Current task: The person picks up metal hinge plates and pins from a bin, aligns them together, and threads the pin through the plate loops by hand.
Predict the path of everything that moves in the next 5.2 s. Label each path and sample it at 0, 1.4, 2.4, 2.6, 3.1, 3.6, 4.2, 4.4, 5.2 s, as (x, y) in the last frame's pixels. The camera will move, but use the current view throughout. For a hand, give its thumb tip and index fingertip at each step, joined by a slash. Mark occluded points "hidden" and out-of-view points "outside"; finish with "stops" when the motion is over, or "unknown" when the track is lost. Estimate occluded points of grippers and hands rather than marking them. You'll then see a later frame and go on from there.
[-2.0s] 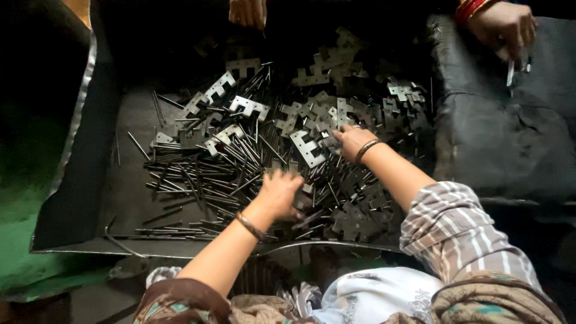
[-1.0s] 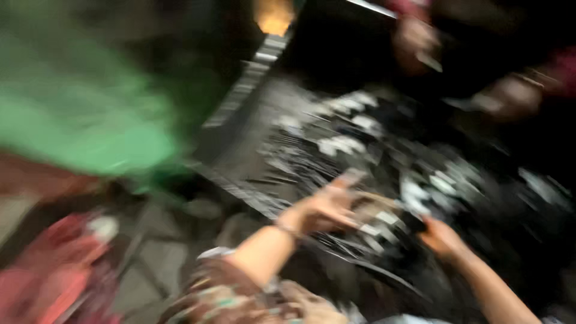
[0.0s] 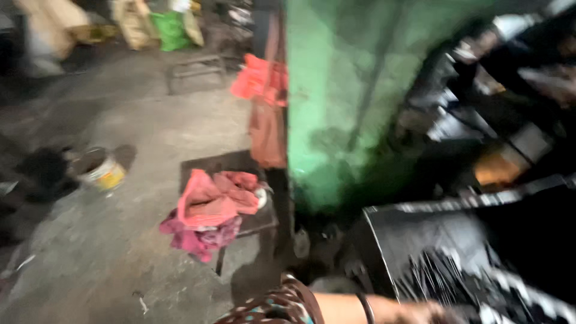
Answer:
left hand: outside/(465, 300) outside outside outside outside outside outside outside outside
right hand: (515, 281)/(533, 266) outside unknown

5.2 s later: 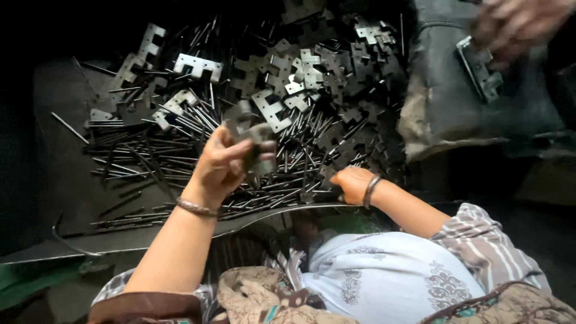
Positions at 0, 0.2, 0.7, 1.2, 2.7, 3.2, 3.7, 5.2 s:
notched steel hinge plate: (252, 137) (278, 145) (266, 165) (271, 144) (258, 146) (288, 160) (410, 76) (472, 77)
notched steel hinge plate: (328, 178) (323, 168) (314, 163) (314, 163) (341, 132) (298, 146) (425, 72) (485, 73)
left hand: (245, 137)/(248, 115) (284, 152)/(288, 138) (263, 161)/(266, 162) (283, 159)/(282, 134) (267, 150)/(267, 147) (263, 132)/(291, 133) (291, 142)/(286, 115) (268, 171)/(269, 169)
right hand: (344, 196)/(338, 184) (341, 175)/(335, 165) (327, 167)/(327, 159) (322, 160)/(325, 151) (358, 145)/(357, 127) (321, 154)/(314, 128) (423, 101)/(423, 79) (346, 163)/(345, 152)

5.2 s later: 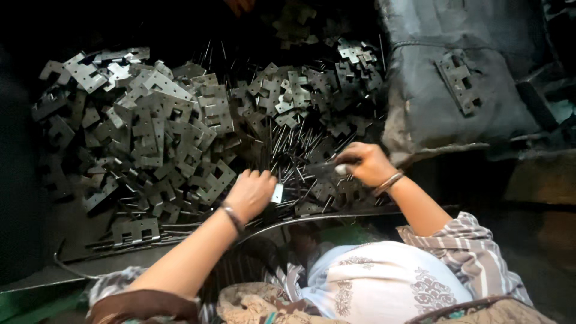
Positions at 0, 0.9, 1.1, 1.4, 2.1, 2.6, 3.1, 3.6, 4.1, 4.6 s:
notched steel hinge plate: (275, 192) (341, 126) (460, 54) (462, 65) hidden hidden hidden hidden hidden hidden
notched steel hinge plate: (324, 169) (352, 134) (473, 52) (474, 64) hidden hidden hidden hidden hidden hidden
notched steel hinge plate: hidden hidden hidden (237, 172) (223, 136) (261, 161) (253, 178) (213, 183) (274, 187) (407, 72)
notched steel hinge plate: hidden hidden hidden hidden (318, 184) (336, 155) (312, 151) (319, 156) (282, 187) (418, 68)
left hand: (265, 187)/(265, 185) (220, 136)/(188, 114) (217, 144)/(187, 124) (232, 178)/(232, 167) (233, 166)/(222, 111) (260, 175)/(263, 152) (217, 151)/(247, 125) (176, 158)/(204, 137) (256, 164)/(276, 166) (220, 185)/(216, 160)
right hand: (340, 175)/(338, 164) (361, 140)/(357, 120) (466, 83)/(486, 45) (451, 87)/(457, 59) (332, 193)/(319, 176) (361, 146)/(351, 153) (315, 164)/(314, 146) (324, 170)/(323, 153) (287, 205)/(273, 178) (401, 81)/(416, 57)

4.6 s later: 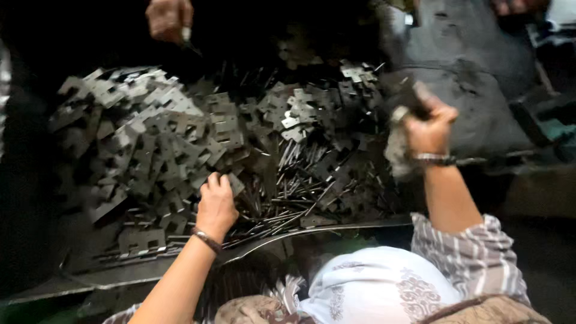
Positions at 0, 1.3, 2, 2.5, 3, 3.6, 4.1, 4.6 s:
notched steel hinge plate: hidden (266, 217) (267, 210) (253, 191) (269, 186) (449, 76) (450, 95) (450, 95)
notched steel hinge plate: hidden (333, 178) (327, 190) (325, 198) (277, 190) (464, 73) (463, 100) (463, 100)
notched steel hinge plate: hidden hidden hidden hidden hidden hidden (206, 165) (243, 177)
left hand: (229, 202)/(226, 178) (258, 220)/(268, 211) (255, 213)/(267, 206) (252, 175)/(262, 177) (260, 175)/(293, 173) (220, 151)/(196, 133) (214, 164)/(212, 153) (228, 206)/(237, 157)
right hand: (400, 109)/(412, 88) (347, 212)/(338, 189) (337, 196)/(333, 179) (328, 193)/(320, 185) (295, 212)/(276, 197) (454, 105)/(475, 86) (357, 190)/(345, 181) (352, 204)/(347, 197)

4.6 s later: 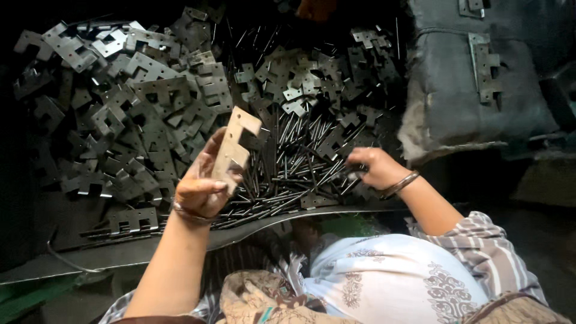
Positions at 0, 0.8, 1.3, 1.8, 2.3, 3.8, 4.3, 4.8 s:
notched steel hinge plate: (236, 149) (240, 148) (240, 171) (272, 155) (324, 119) (495, 54) stops
notched steel hinge plate: (353, 171) (315, 159) (305, 142) (294, 122) (332, 117) (507, 57) stops
left hand: (221, 185)/(229, 129) (255, 169)/(243, 138) (246, 190)/(239, 155) (244, 139)/(262, 128) (228, 136)/(209, 134) (266, 172)/(264, 167) (267, 179)/(270, 172) (260, 180)/(271, 166)
right hand: (353, 177)/(348, 169) (325, 173)/(326, 167) (317, 161)/(307, 131) (302, 137)/(297, 115) (342, 127)/(329, 111) (367, 150)/(380, 105) (382, 140)/(393, 106) (371, 138)/(365, 101)

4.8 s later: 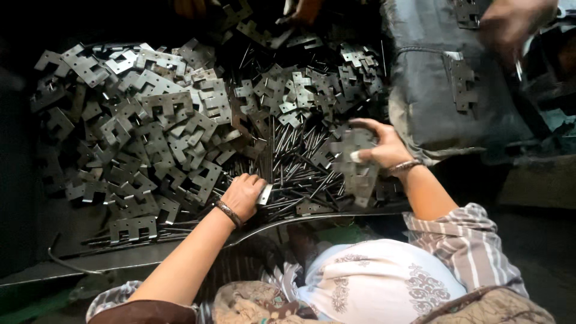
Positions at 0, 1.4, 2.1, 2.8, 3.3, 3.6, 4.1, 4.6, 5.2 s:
notched steel hinge plate: (256, 192) (247, 205) (309, 142) (455, 86) stops
notched steel hinge plate: (353, 153) (275, 151) (322, 138) (465, 85) stops
notched steel hinge plate: hidden hidden hidden (177, 155) (191, 156) (242, 195) (249, 178) (459, 72) (479, 79)
notched steel hinge plate: hidden hidden hidden hidden (278, 153) (282, 150) (267, 150) (469, 73) (491, 88)
left hand: (252, 200)/(264, 185) (239, 164)/(260, 157) (201, 146)/(189, 135) (196, 168)/(175, 150) (222, 170)/(215, 160) (235, 191)/(232, 186) (239, 158)/(257, 150) (220, 145)/(202, 129) (212, 158)/(204, 137)
right hand: (355, 158)/(350, 123) (306, 146)/(299, 129) (326, 143)/(320, 121) (308, 145)/(300, 127) (288, 162)/(288, 148) (299, 147)/(298, 137) (287, 160)/(274, 132) (446, 84)/(455, 56) (305, 166)/(303, 136)

